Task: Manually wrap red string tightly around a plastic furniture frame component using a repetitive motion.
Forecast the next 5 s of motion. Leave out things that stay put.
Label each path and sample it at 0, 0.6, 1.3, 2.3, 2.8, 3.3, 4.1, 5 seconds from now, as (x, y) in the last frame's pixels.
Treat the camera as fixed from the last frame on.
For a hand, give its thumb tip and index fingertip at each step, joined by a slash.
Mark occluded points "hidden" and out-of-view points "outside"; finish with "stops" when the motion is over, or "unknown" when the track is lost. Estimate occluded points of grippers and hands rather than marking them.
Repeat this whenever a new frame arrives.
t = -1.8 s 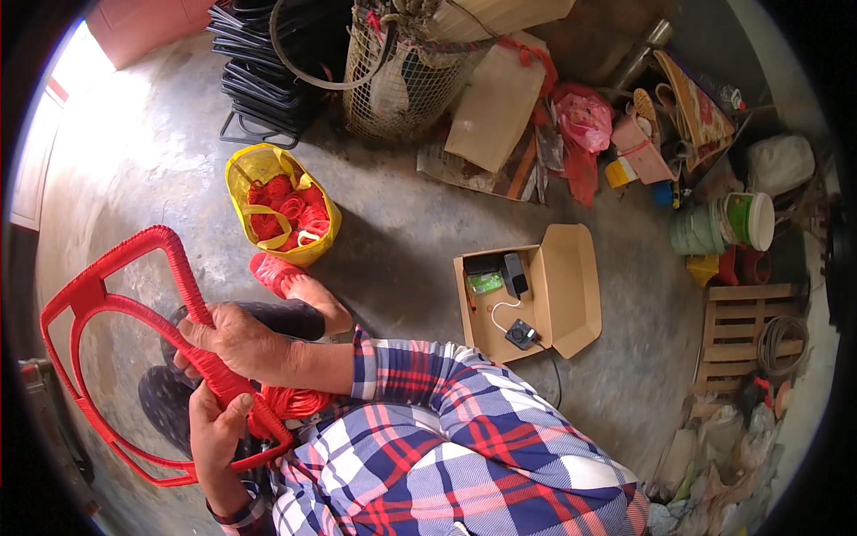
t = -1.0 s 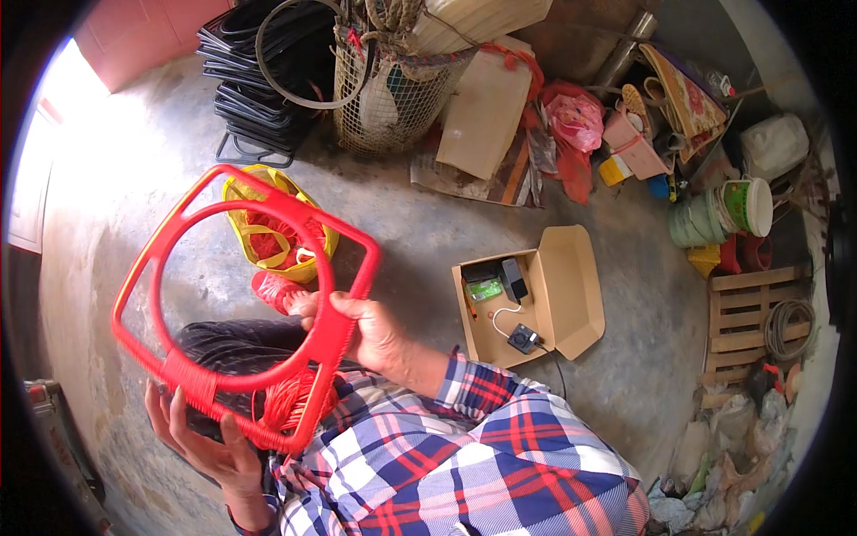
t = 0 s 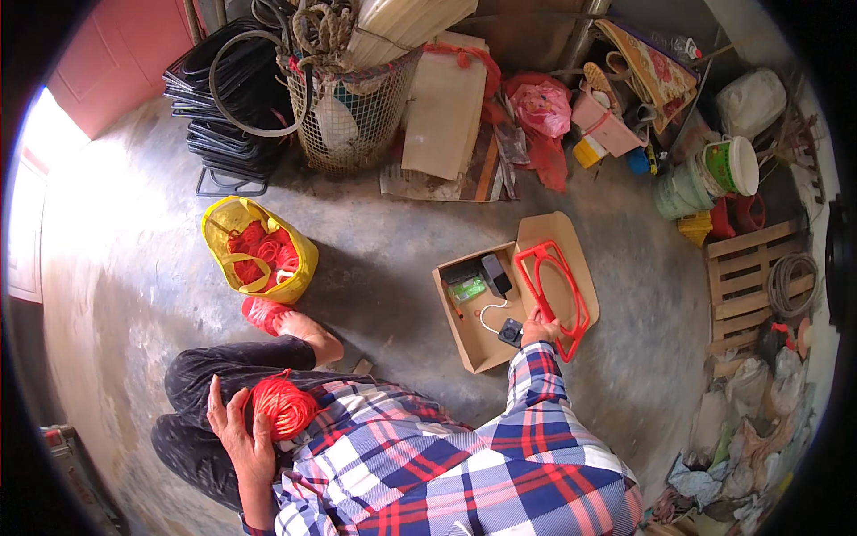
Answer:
red string-wrapped frame: (553, 295) (547, 276) (546, 275) (546, 275) (553, 273) (555, 269) (556, 120) (106, 470)
left hand: (261, 412)/(243, 396) (258, 414)/(243, 400) (269, 443)/(257, 436) (202, 431)/(208, 430) (192, 429)/(198, 429) (189, 432)/(195, 433) (187, 434)/(192, 431) (205, 481)/(217, 468)
right hand: (561, 319)/(551, 305) (538, 293)/(522, 282) (359, 254)/(353, 260) (528, 287)/(523, 290) (545, 293)/(529, 287) (547, 295)/(537, 290) (568, 234)/(561, 222) (237, 332)/(232, 326)

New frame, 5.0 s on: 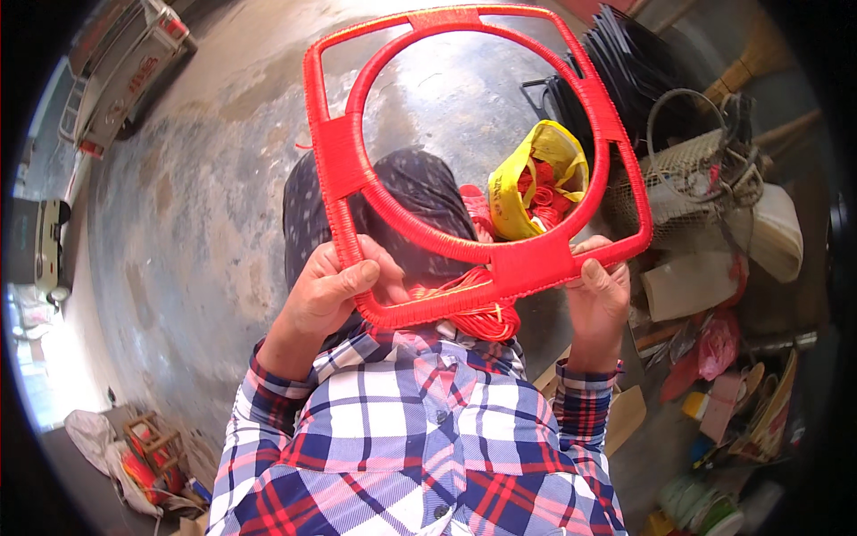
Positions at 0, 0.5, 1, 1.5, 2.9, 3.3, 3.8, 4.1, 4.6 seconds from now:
red string-wrapped frame: (475, 145) (262, 100) (320, 98) (306, 123) (352, 124) (459, 90) (509, 112) (504, 111) (498, 107)
left hand: (370, 261)/(393, 268) (374, 250)/(390, 251) (377, 249)/(390, 254) (389, 250)/(401, 253) (420, 262)/(429, 261) (398, 274)/(409, 270) (406, 284)/(412, 279) (409, 290)/(416, 289) (416, 292)/(426, 281)
right hand: (597, 260)/(582, 244) (485, 245)/(465, 245) (458, 262)/(455, 249) (452, 263)/(455, 246) (477, 256)/(473, 243) (455, 279)/(448, 264) (460, 286)/(451, 269) (458, 295)/(451, 271) (493, 283)/(488, 247)

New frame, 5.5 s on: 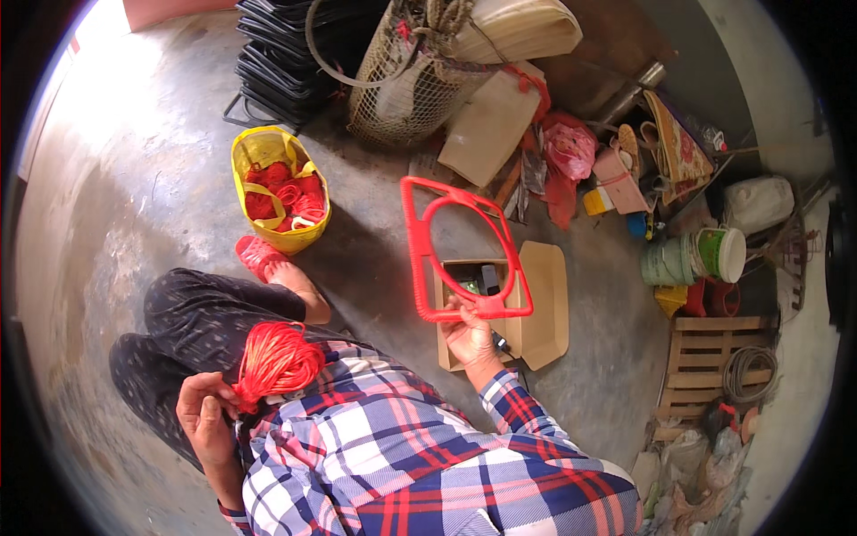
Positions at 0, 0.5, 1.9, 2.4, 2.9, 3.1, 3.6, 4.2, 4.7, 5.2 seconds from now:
red string-wrapped frame: (466, 251) (537, 313) (523, 283) hidden hidden hidden hidden hidden hidden hidden
bare black plastic frame: hidden hidden hidden outside outside outside outside (39, 181) (123, 396) (148, 425)
left hand: (212, 397)/(215, 377) (201, 393)/(210, 378) (130, 429)/(136, 416) (132, 438)/(143, 431) (128, 438)/(143, 434) (128, 436)/(143, 433) (134, 435)/(146, 428) (120, 432)/(132, 398) (154, 481)/(136, 447) (184, 489)/(164, 467)
right hand: (463, 307)/(458, 295) (521, 306)/(518, 300) (305, 142)/(299, 143) (272, 50)/(290, 30) (292, 27)/(301, 5) (295, 24)/(302, 12) outside (132, 127)/(112, 126) (183, 344)/(150, 309) (284, 380)/(244, 355)

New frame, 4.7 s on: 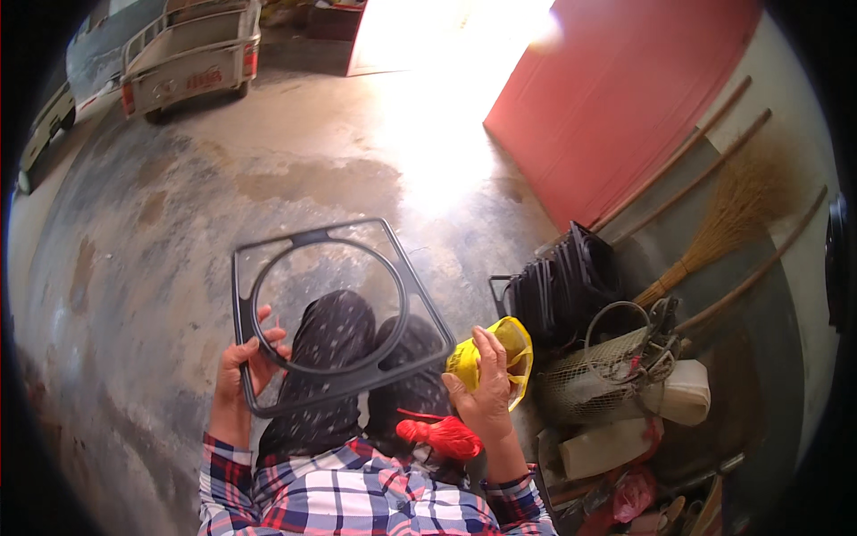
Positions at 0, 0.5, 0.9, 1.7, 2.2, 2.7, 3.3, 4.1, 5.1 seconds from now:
bundle of red string: (443, 435) (428, 431) (467, 388) (439, 357) (441, 357) (443, 358) (443, 358) (451, 352) (454, 351)
bare black plastic frame: (332, 308) (303, 331) (295, 332) (310, 351) (316, 347) (321, 349) (321, 346) (458, 334) (372, 358)
left hand: (257, 340)/(272, 313) (253, 371)/(252, 340) (252, 378)/(249, 343) (256, 397)/(259, 370) (246, 372)/(257, 354) (245, 366)/(258, 351) (237, 338)/(260, 333) (347, 412)/(389, 369) (351, 438)/(368, 414)
right hand: (446, 378)/(463, 348) (423, 447)/(430, 414) (491, 373)/(482, 352) (445, 323)/(443, 319) (448, 319)/(444, 316) (450, 320)/(445, 317) (453, 319)/(446, 315) (472, 316)/(459, 312) (484, 313)/(466, 314)

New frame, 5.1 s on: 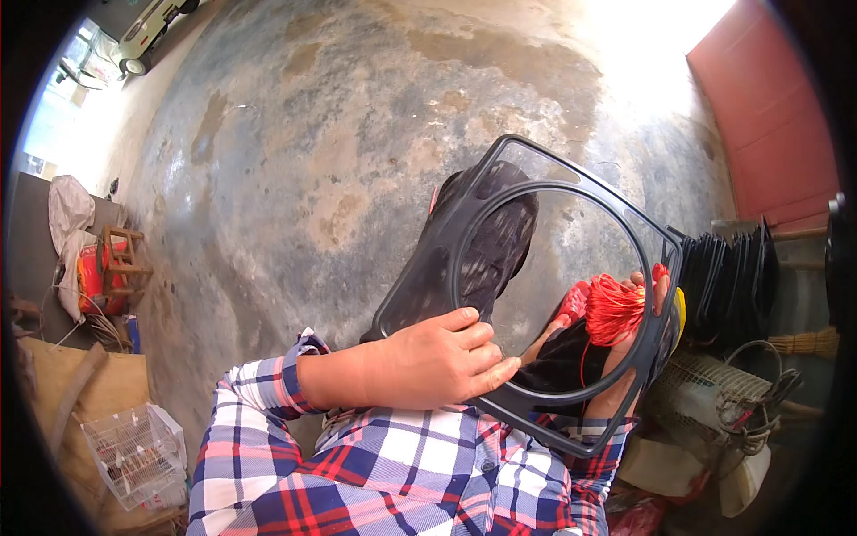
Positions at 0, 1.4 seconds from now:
bundle of red string: (619, 306) (598, 293)
bare black plastic frame: (542, 292) (499, 274)
left hand: (474, 383)/(509, 361) (454, 373)/(479, 348)
right hand: (670, 281)/(650, 270) (613, 267)/(615, 265)

